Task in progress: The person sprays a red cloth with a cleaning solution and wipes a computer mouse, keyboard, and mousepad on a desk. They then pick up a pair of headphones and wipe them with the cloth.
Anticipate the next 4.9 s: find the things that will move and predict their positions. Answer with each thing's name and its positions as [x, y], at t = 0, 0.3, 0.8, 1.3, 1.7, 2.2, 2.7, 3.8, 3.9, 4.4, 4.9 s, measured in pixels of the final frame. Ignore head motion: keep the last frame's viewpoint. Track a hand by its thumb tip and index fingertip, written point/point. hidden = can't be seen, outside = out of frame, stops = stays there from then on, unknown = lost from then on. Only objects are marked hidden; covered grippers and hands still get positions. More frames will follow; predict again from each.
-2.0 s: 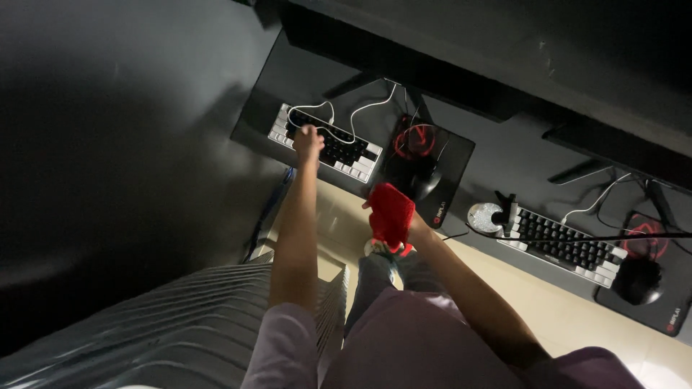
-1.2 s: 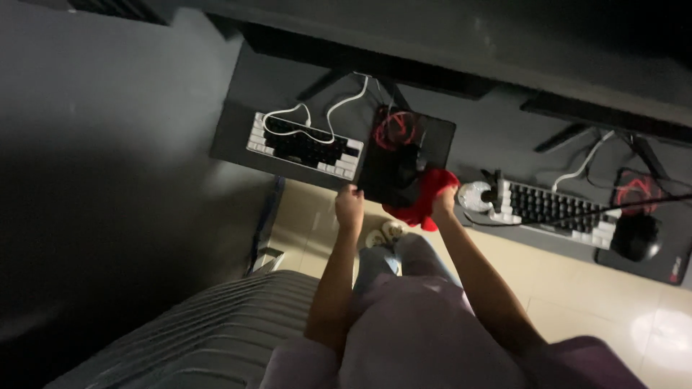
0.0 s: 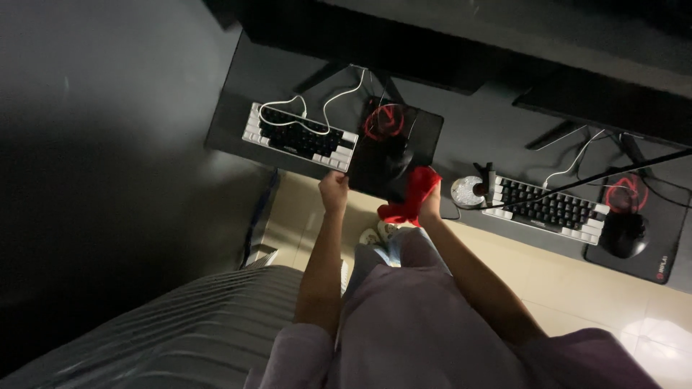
red cloth: [416, 194] [402, 196] [379, 208] [382, 217] [409, 236] [460, 260] [438, 216] [375, 153] stops
left hand: [348, 174]/[344, 176] [340, 168]/[337, 167] [352, 177]/[346, 171] [357, 199]/[355, 192] [390, 233]/[390, 226] [440, 232]/[442, 226] [412, 195]/[416, 187] [345, 136]/[361, 108] [351, 125]/[363, 105] [349, 119]/[361, 100] [353, 126]/[363, 106]
right hand: [433, 176]/[423, 168] [395, 193]/[397, 181] [372, 197]/[367, 200] [375, 221]/[370, 205] [415, 243]/[400, 228] [479, 272]/[461, 244] [446, 230]/[441, 208] [376, 137]/[368, 129] [377, 135]/[367, 131] [373, 138]/[364, 134] [380, 143]/[364, 145]

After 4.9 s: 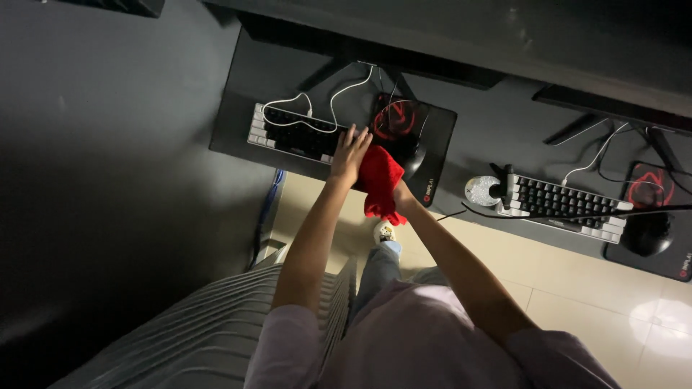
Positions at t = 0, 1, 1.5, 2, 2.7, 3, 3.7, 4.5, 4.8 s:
red cloth: [381, 182] [445, 255] [473, 268] [489, 264] [450, 223] [462, 208] [462, 222] [474, 225] [486, 228]
black and white keyboard: [566, 209] [566, 209] [566, 209] [482, 229] [605, 270] [633, 274] [670, 265] [599, 275] [546, 268]
left hand: [360, 152]/[370, 132] [397, 228]/[405, 236] [433, 230]/[436, 226] [400, 202]/[416, 181] [440, 246]/[446, 188] [440, 245]/[446, 188] [424, 240]/[434, 182] [409, 241]/[415, 190] [398, 240]/[407, 190]
right hand: [388, 171]/[372, 172] [475, 268]/[448, 249] [494, 276]/[477, 259] [495, 266]/[491, 244] [422, 243]/[435, 214] [435, 198]/[455, 178] [445, 209]/[453, 197] [441, 223]/[459, 204] [460, 225]/[487, 205]

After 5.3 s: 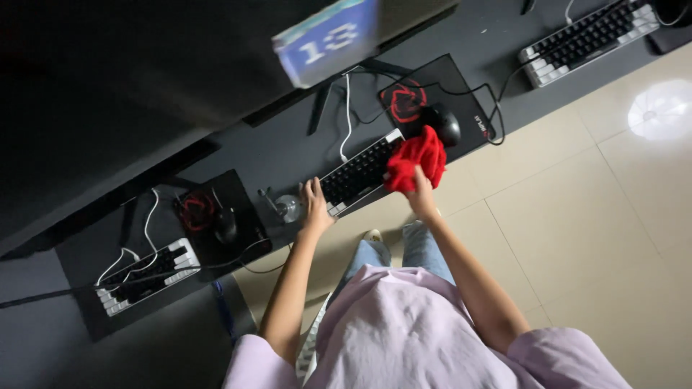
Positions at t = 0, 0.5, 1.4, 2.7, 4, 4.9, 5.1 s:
red cloth: [417, 161] [421, 174] [370, 203] [379, 156] [404, 166] [449, 180] [449, 179]
black and white keyboard: [361, 174] [321, 203] [373, 233] [334, 207] [382, 178] [340, 180] [337, 175]
left hand: [337, 218]/[316, 177] [359, 193]/[346, 151] [392, 230]/[331, 205] [310, 209]/[295, 196] [400, 210]/[355, 157] [361, 196]/[359, 142] [357, 190]/[351, 137]
right hand: [407, 189]/[409, 167] [447, 163]/[420, 157] [350, 213]/[338, 204] [373, 170]/[368, 158] [402, 176]/[386, 174] [476, 176]/[459, 163] [475, 176]/[457, 162]

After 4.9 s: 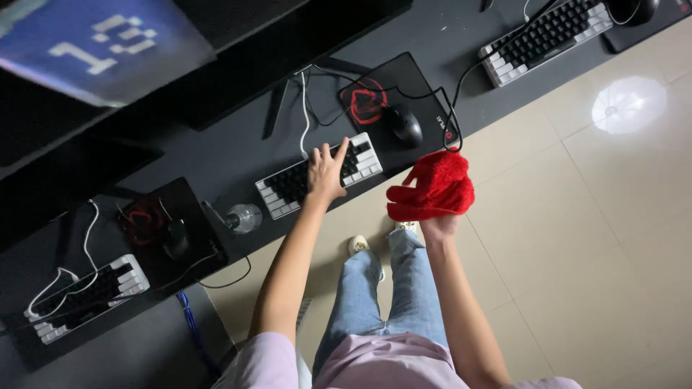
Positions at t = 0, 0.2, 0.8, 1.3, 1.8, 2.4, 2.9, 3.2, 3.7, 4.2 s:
red cloth: [435, 187] [435, 186] [405, 189] [358, 137] [346, 129] [350, 149] [357, 154] [360, 151] [370, 151] [346, 152]
black and white keyboard: [318, 176] [315, 170] [311, 171] [276, 182] stops
left hand: [341, 194]/[345, 136] [337, 187]/[337, 130] [348, 171]/[334, 127] [314, 127]/[307, 123] [316, 144]/[314, 145] [296, 127]/[295, 122] [304, 101]/[307, 105] [308, 124]/[306, 124] [295, 126]/[296, 123] [294, 130]/[282, 125]
right hand: [462, 186]/[446, 170] [462, 186]/[445, 169] [429, 184]/[410, 169] [370, 121]/[353, 116] [309, 64]/[303, 63] [326, 135]/[317, 120] [327, 146]/[314, 131] [324, 142]/[311, 128] [325, 144]/[325, 140] [344, 141]/[339, 130]

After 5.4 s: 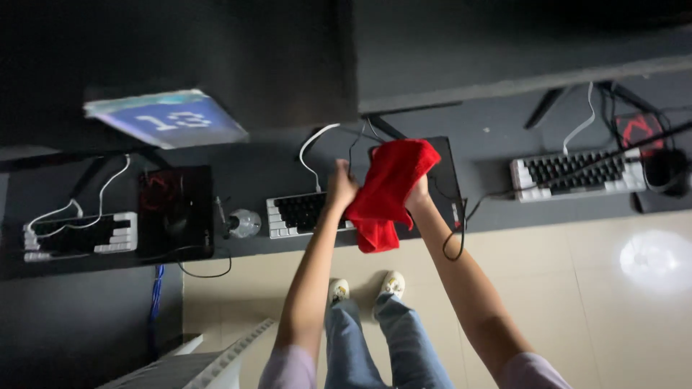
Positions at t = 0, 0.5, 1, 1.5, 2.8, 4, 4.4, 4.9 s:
red cloth: [389, 189] [389, 185] [379, 201] [367, 226] [398, 233] [409, 259] [377, 254] [375, 283]
black wired mouse: [395, 200] [395, 200] [395, 200] [395, 200] [393, 224] [363, 250] [369, 256] [379, 267]
left hand: [351, 174]/[348, 164] [385, 194]/[388, 189] [358, 181]/[357, 173] [352, 160]/[357, 164] [397, 210]/[403, 202] [353, 198]/[376, 205] [356, 206]/[371, 209] [388, 242]/[394, 235]
right hand: [415, 157]/[394, 151] [382, 126]/[376, 122] [381, 160]/[374, 157] [379, 213]/[372, 204] [411, 234]/[408, 216] [421, 251]/[413, 232] [355, 268]/[379, 231] [394, 255]/[388, 249]

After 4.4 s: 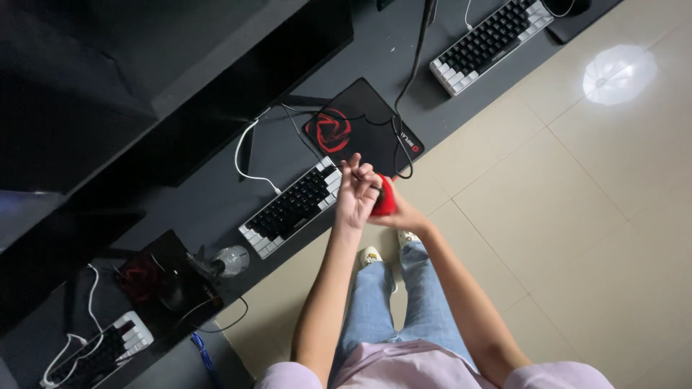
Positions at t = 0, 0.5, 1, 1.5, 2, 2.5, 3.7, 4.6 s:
red cloth: [384, 197] [395, 224] [394, 196] [392, 188] [419, 175] [431, 158] [421, 156] [385, 123]
black wired mouse: [374, 196] [386, 202] [377, 199] [371, 184] [382, 166] [367, 139] [379, 152] [379, 152]
left hand: [342, 161]/[357, 156] [387, 177]/[390, 169] [358, 182]/[392, 180] [361, 170]/[379, 166] [362, 146]/[368, 148] [353, 124]/[347, 123] [370, 128]/[377, 128] [315, 100]/[318, 101]
right hand: [370, 219]/[376, 175] [400, 190]/[392, 188] [378, 224]/[376, 200] [390, 185]/[388, 171] [454, 162]/[435, 157] [458, 148]/[439, 144] [427, 143]/[410, 131] [333, 67]/[325, 73]

